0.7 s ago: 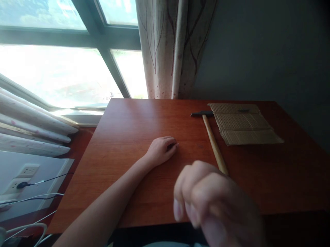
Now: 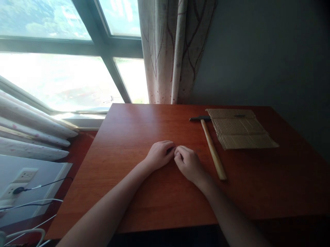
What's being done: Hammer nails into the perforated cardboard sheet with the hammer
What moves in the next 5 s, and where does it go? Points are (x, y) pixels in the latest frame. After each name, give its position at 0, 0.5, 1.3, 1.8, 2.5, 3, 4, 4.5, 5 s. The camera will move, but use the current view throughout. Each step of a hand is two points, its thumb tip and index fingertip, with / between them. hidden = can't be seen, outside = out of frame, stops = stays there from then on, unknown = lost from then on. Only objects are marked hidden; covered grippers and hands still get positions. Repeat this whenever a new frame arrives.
right hand: (178, 154)/(178, 160) (177, 154)/(179, 160) (172, 152)/(177, 161) (174, 151)/(178, 160) (174, 152)/(178, 161) (180, 154)/(177, 157) (179, 151)/(174, 146) (189, 152)/(188, 155) (212, 159)/(219, 155)

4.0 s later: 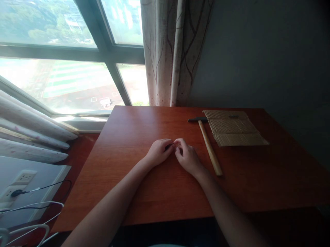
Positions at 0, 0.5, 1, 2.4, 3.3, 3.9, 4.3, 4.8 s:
perforated cardboard sheet: (234, 128) (234, 128) (234, 128) (234, 128) (234, 128) (234, 128) (234, 128) (252, 106)
wooden-handled hammer: (209, 144) (209, 144) (208, 145) (128, 160) (119, 165) (116, 163) (120, 168) (120, 168)
left hand: (173, 147)/(172, 151) (173, 148)/(174, 150) (173, 149)/(175, 150) (166, 145)/(169, 146) (164, 145)/(168, 146) (157, 142)/(160, 143) (165, 149)/(167, 151) (164, 149)/(166, 151)
right hand: (178, 149)/(174, 145) (188, 149)/(187, 153) (209, 157)/(215, 153) (147, 182)/(145, 176) (131, 185)/(138, 186) (125, 187)/(127, 179) (197, 142)/(194, 139) (251, 110)/(262, 99)

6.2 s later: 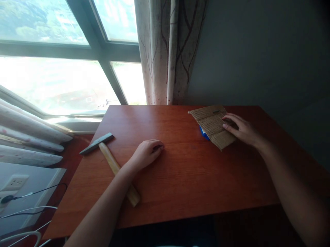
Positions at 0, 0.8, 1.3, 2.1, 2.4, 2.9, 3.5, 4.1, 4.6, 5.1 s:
perforated cardboard sheet: (216, 125) (171, 129) (170, 127) (173, 128) stops
metal nail: hidden hidden hidden hidden (171, 110) (168, 96) (121, 148) hidden hidden hidden
left hand: (160, 148)/(163, 150) (143, 131)/(145, 131) (141, 122)/(143, 120) (170, 112)/(171, 113) (171, 109)/(172, 110) (162, 93)/(163, 93) (128, 145)/(128, 141) (140, 124)/(141, 119) (171, 115)/(172, 114) (172, 107)/(174, 108)
right hand: (223, 125)/(222, 120) (173, 135)/(175, 124) (168, 135)/(166, 125) stops

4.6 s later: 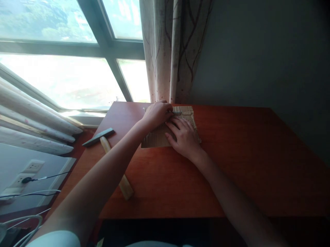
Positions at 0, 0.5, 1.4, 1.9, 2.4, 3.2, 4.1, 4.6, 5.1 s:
metal nail: hidden (173, 108) (127, 141) (127, 142) (125, 144) stops
left hand: (170, 113)/(171, 112) (171, 105)/(173, 106) (127, 138)/(127, 138) (128, 142)/(127, 142) (126, 137)/(126, 135) (172, 115)/(172, 114) (173, 110)/(174, 110) stops

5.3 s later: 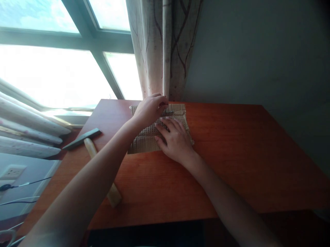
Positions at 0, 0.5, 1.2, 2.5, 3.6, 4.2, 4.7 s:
metal nail: (166, 108) (166, 109) (138, 108) hidden (118, 145) stops
metal nail: hidden hidden hidden (168, 114) (153, 102) (112, 141) (112, 141)
left hand: (164, 106)/(167, 107) (165, 106)/(168, 106) (137, 103)/(137, 104) (165, 113)/(166, 112) (148, 96)/(151, 96) (115, 140)/(116, 139) (120, 126)/(121, 124)

